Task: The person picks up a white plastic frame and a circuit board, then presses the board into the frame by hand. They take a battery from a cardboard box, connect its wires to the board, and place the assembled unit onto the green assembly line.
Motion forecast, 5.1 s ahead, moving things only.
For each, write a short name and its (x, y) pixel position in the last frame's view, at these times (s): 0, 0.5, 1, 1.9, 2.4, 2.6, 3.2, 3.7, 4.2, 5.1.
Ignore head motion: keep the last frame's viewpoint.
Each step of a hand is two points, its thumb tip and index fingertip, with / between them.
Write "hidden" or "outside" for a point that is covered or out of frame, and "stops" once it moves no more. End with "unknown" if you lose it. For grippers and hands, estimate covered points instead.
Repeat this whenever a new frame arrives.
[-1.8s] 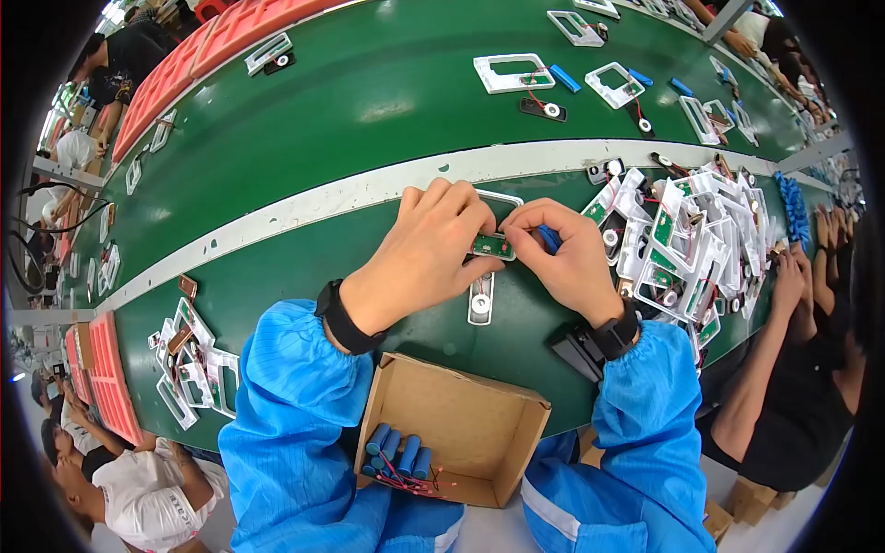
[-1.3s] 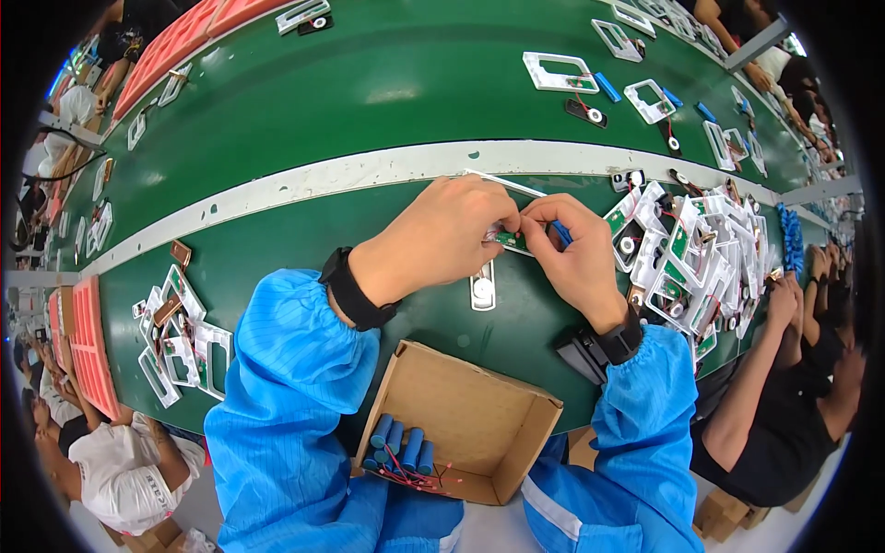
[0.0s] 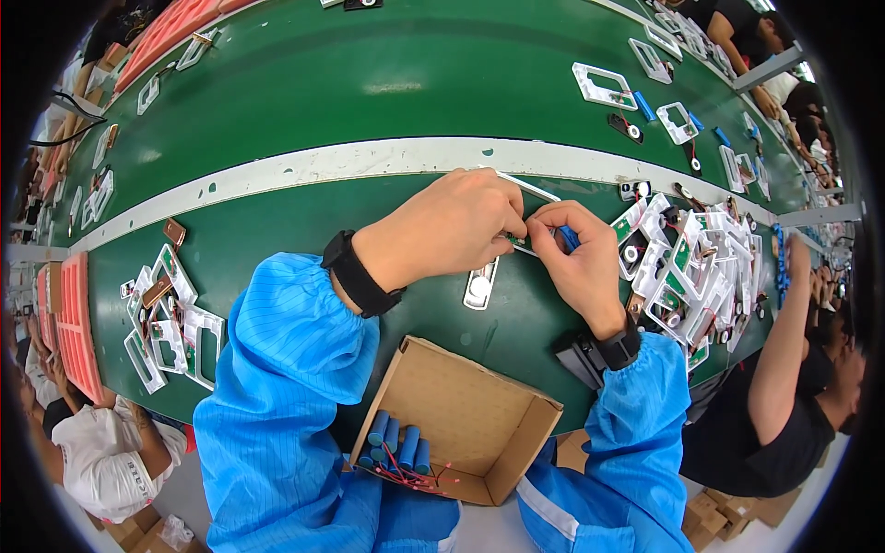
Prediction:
white plastic frame with circuit board and speaker: (517, 216) (527, 218) (527, 218) (513, 216) (512, 215) (519, 218) (496, 115) (411, 43) stops
blue battery with wires: (568, 238) (572, 233) (570, 233) (561, 238) (563, 232) (569, 218) (522, 157) (461, 47) stops
white plastic frame with circuit board and copper speaker: (174, 275) (174, 275) (174, 275) (174, 275) (174, 275) (174, 275) (174, 275) (174, 275) (179, 267) (458, 230)
blue battery with wires: hidden hidden hidden hidden hidden hidden hidden (445, 447) (625, 368) (570, 284)
left hand: (501, 247)/(518, 235) (517, 241)/(524, 235) (532, 240)/(534, 226) (499, 245)/(513, 233) (497, 248)/(513, 236) (496, 249)/(515, 236) (490, 136)/(493, 133) (288, 220)/(286, 191) (162, 256)/(160, 241) (478, 200)/(489, 190)
right hand: (534, 226)/(535, 225) (544, 218)/(539, 222) (554, 224)/(544, 224) (532, 230)/(530, 226) (535, 235)/(535, 224) (551, 244)/(552, 225) (530, 375)/(515, 325) (478, 474)/(464, 453) (676, 262)/(616, 292) (550, 229)/(526, 204)

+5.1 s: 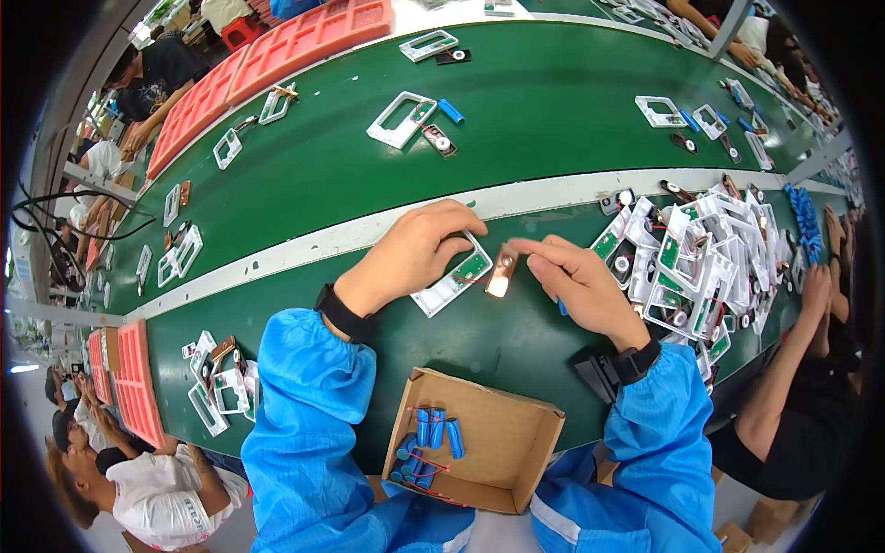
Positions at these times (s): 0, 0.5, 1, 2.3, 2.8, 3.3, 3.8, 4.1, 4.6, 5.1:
white plastic frame with circuit board and copper speaker: (451, 274) (439, 260) (439, 260) (493, 264) (495, 263) (494, 263) (493, 263) (495, 261) (500, 262) (366, 160)
blue battery with wires: (563, 303) (561, 306) (559, 310) (547, 274) (545, 274) (542, 271) (544, 272) (542, 271) (547, 266) (401, 165)
left hand: (471, 246)/(480, 236) (506, 284)/(516, 269) (517, 291)/(521, 282) (484, 293)/(501, 273) (491, 296)/(504, 284) (487, 298)/(501, 282) (488, 299)/(501, 281) (488, 297)/(500, 280) (488, 299)/(501, 286) (406, 175)/(401, 159)
right hand: (534, 258)/(513, 241) (526, 281)/(511, 267) (542, 280)/(537, 292) (528, 273)/(528, 270) (527, 276)/(527, 275) (524, 273)/(524, 272) (527, 274)/(525, 272) (525, 274)/(524, 271) (527, 305)/(520, 285) (466, 452)/(452, 414)

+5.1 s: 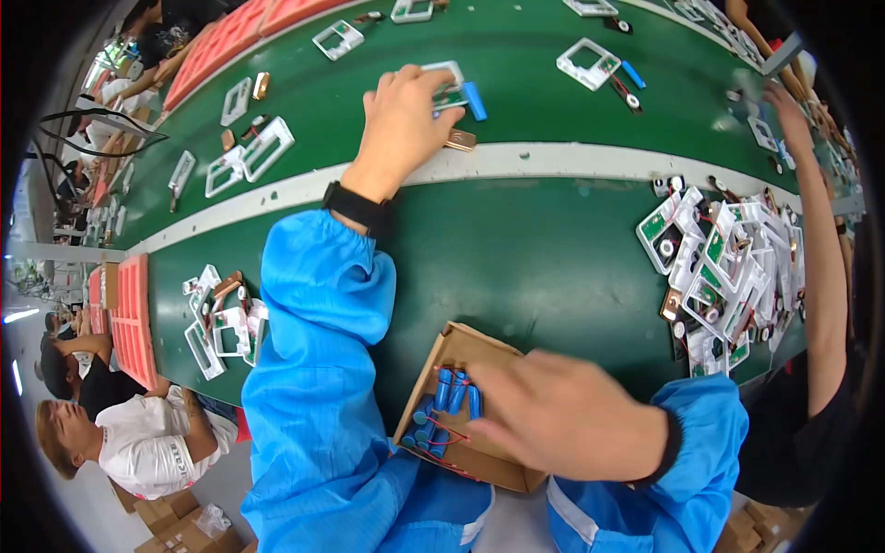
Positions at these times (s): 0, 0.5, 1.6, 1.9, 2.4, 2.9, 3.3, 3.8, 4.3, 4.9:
white plastic frame with circuit board and copper speaker: (437, 90) (599, 91) stops
blue battery with wires: (474, 101) (636, 92) stops
white plastic frame with circuit board and black speaker: (268, 148) (266, 156) (553, 228) (553, 228) (553, 228) (563, 249) (558, 226) stops
blue battery with wires: (458, 391) (462, 363) (611, 271) (607, 270) (599, 268) (616, 251) (605, 259) (603, 261) stops
left hand: (467, 117)/(464, 101) (319, 139)/(311, 128) (553, 244)/(561, 230) (557, 247)/(569, 230) (533, 262)/(548, 248) (503, 288)/(545, 261) (535, 260)/(554, 240) (535, 263)/(550, 248) (534, 264)/(548, 248) (534, 267)/(545, 254)
right hand: (495, 415)/(490, 372) (529, 401)/(523, 371) (570, 258)/(564, 242) (583, 237)/(575, 238) (561, 256)/(558, 257) (585, 232)/(581, 230) (578, 248)/(576, 239) (576, 252)/(574, 245) (575, 252)/(575, 246) (568, 264)/(574, 247)

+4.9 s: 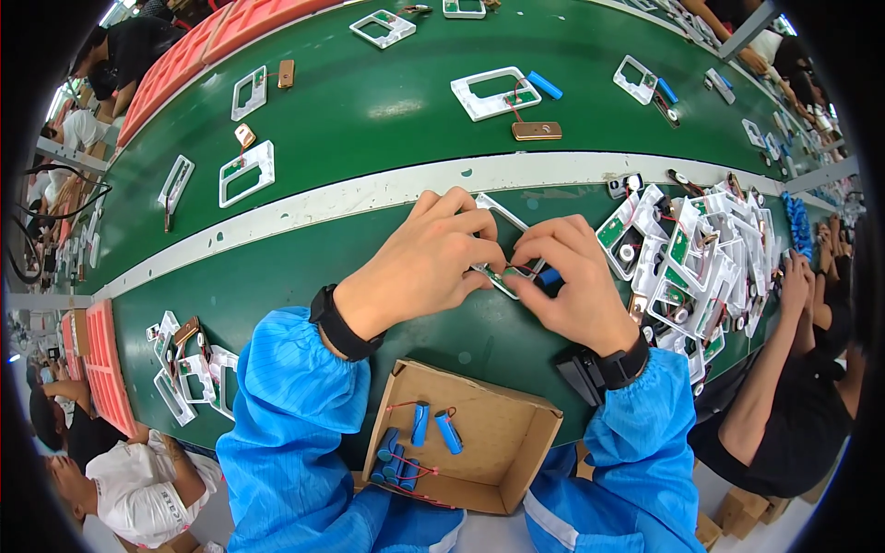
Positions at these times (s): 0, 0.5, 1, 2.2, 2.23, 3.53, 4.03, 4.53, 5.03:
white plastic frame with circuit board and black speaker: (498, 246) (498, 244) (490, 224) (584, 103) stops
blue battery with wires: (549, 276) (541, 278) hidden (624, 107) stops
white plastic frame with circuit board and copper speaker: (246, 174) (246, 174) (246, 174) (468, 211) (476, 223) (472, 298) (471, 279) (493, 272) (498, 257)
blue battery with wires: (449, 434) (449, 434) (449, 434) (581, 283) (584, 285) (552, 283) (566, 273) (558, 282) (554, 279)
left hand: (481, 286)/(491, 271) (480, 286)/(490, 270) (480, 258)/(488, 247) (409, 245)/(426, 233) (417, 265)/(439, 260) (497, 304)/(504, 283) (456, 322)/(458, 265) (473, 304)/(484, 266) (480, 293)/(501, 268)
right hand: (517, 278)/(521, 261) (515, 295)/(515, 268) (517, 305)/(508, 276) (576, 215)/(554, 222) (565, 224)/(547, 230) (510, 285)/(510, 289) (526, 270)/(528, 267) (519, 283)/(521, 279) (519, 278)/(521, 274)

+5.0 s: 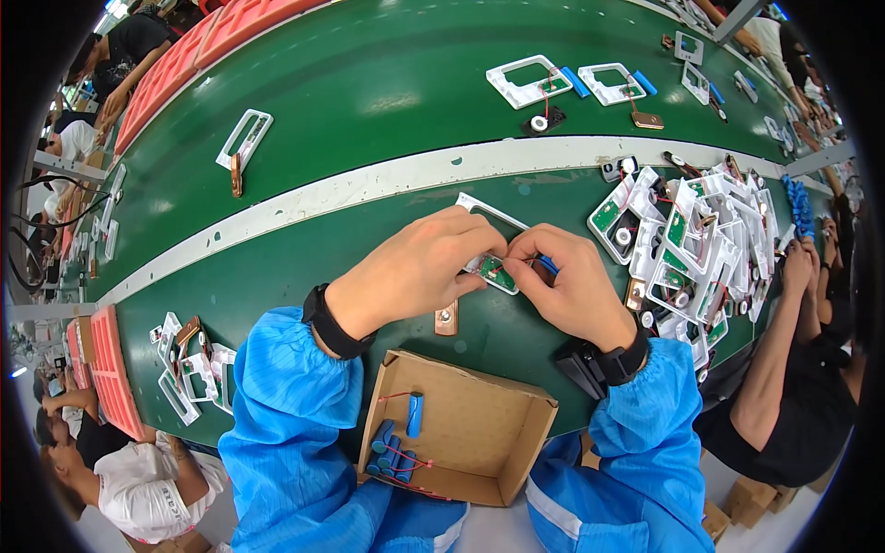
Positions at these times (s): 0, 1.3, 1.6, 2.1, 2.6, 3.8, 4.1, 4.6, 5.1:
white plastic frame with circuit board and copper speaker: (491, 245) (491, 245) (493, 243) (487, 243) (454, 153) (473, 38) stops
blue battery with wires: (548, 264) (542, 262) (543, 259) (534, 251) (494, 214) (524, 59) stops
white plastic frame with circuit board and copper speaker: (245, 140) (245, 140) (245, 140) (245, 140) (245, 140) (495, 213) stops
blue battery with wires: hidden hidden hidden hidden hidden (548, 355) (580, 327) (578, 328) (584, 250)
left hand: (476, 282)/(496, 257) (472, 282)/(487, 265) (472, 279)/(483, 267) (473, 284)/(483, 266) (476, 193)/(482, 170) (488, 238)/(498, 208) (515, 250)/(529, 228) (525, 269)/(539, 253) (509, 249)/(511, 234)
right hand: (514, 266)/(516, 262) (511, 262)/(517, 260) (509, 262)/(516, 259) (507, 289)/(502, 267) (502, 315)/(493, 295) (533, 295)/(540, 259) (564, 254)/(551, 191) (563, 267)/(550, 167) (543, 236)/(539, 236)

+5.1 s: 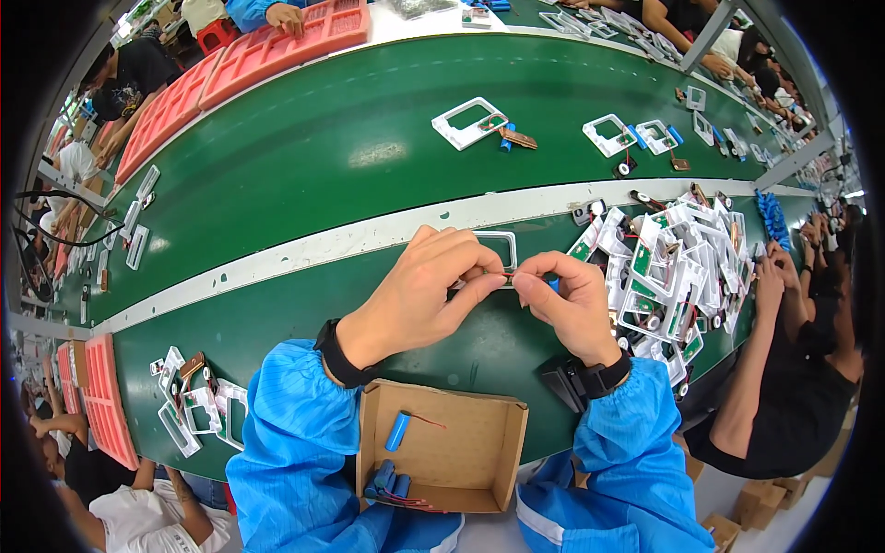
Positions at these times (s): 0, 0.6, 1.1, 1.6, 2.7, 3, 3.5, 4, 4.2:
blue battery with wires: (556, 286) (550, 283) (554, 280) (545, 285) (540, 270) (540, 271) (557, 265) (560, 265) (548, 270)
left hand: (491, 289)/(492, 276) (490, 286)/(492, 280) (496, 298)/(496, 288) (494, 300)/(497, 293) (472, 302)/(478, 286) (470, 300)/(477, 284) (435, 299)/(454, 253) (442, 307)/(460, 269) (442, 304)/(457, 271)
right hand: (520, 276)/(517, 277) (516, 278)/(510, 284) (522, 272)/(513, 279) (513, 279)/(507, 285) (506, 270)/(507, 267) (506, 270)/(507, 267) (519, 258)/(519, 259) (521, 256)/(520, 258) (512, 264)/(513, 265)

